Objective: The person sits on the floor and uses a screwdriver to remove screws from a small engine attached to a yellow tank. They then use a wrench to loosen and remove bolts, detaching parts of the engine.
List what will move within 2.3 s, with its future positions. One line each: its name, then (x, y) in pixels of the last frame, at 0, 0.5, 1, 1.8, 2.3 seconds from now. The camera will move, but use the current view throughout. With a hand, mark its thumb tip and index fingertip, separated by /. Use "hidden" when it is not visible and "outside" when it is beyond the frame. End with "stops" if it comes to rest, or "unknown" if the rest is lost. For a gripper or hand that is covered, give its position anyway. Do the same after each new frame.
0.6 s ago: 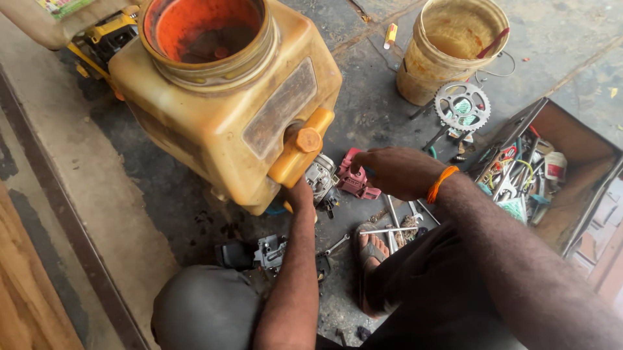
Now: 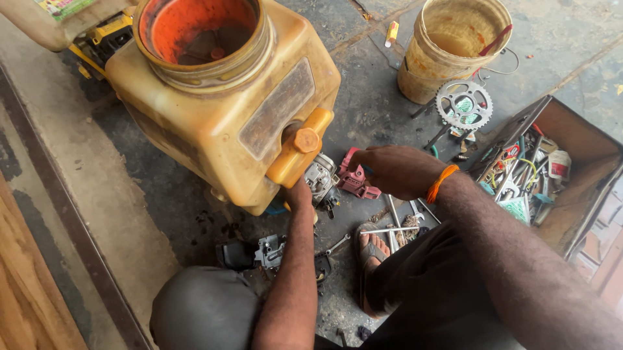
teal-handled screwdriver: (367, 171) (364, 171) (366, 167) (371, 159) (359, 184)
left hand: (299, 162)/(291, 161) (300, 162)/(290, 162) (299, 160)/(289, 159) (306, 180)/(298, 179) (296, 168)/(286, 170)
right hand: (369, 180)/(352, 167) (370, 179)/(349, 169) (369, 181)/(348, 172) (368, 171)/(354, 152) (360, 189)/(343, 173)

